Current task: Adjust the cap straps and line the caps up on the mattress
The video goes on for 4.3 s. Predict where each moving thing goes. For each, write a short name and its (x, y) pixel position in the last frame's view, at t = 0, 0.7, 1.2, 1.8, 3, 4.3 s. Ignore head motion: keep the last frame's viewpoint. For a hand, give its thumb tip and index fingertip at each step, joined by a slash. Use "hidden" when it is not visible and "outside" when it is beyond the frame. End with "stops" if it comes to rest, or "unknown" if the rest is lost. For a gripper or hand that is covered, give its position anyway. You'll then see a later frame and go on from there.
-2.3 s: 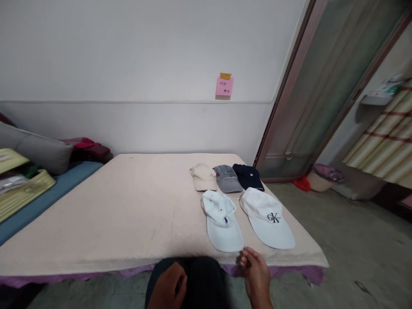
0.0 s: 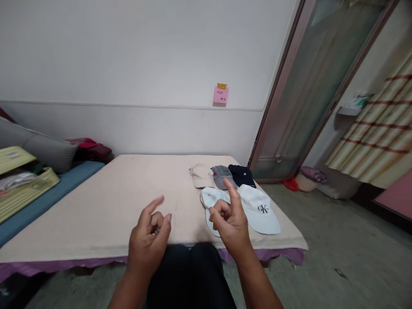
pale blue cap with polo logo: (212, 204) (212, 204) (215, 207) (179, 230) (202, 266) (183, 282)
left hand: (170, 217)/(160, 201) (185, 261)/(179, 272) (187, 261)/(183, 272) (151, 218)/(163, 214) (195, 259)/(202, 257) (182, 273)/(185, 270)
right hand: (212, 208)/(224, 181) (220, 233)/(219, 236) (227, 229)/(231, 233) (208, 261)/(205, 255) (203, 253)/(199, 254) (197, 270)/(194, 274)

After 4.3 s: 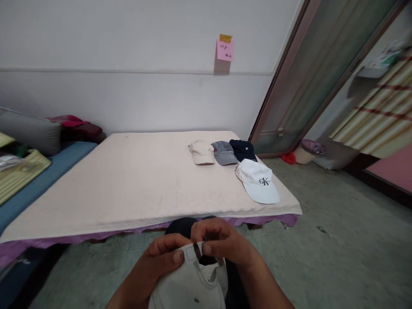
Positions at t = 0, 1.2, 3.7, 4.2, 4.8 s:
pale blue cap with polo logo: (190, 282) (158, 213) (138, 184) stops
white cap with CK logo: (258, 180) (258, 180) (255, 176) (213, 190) (188, 205)
left hand: (186, 252)/(189, 247) (140, 211)/(149, 208) unknown
right hand: (203, 248)/(199, 250) (180, 191)/(176, 188) (261, 194)/(264, 198) (233, 217)/(234, 222) (208, 228)/(208, 232)

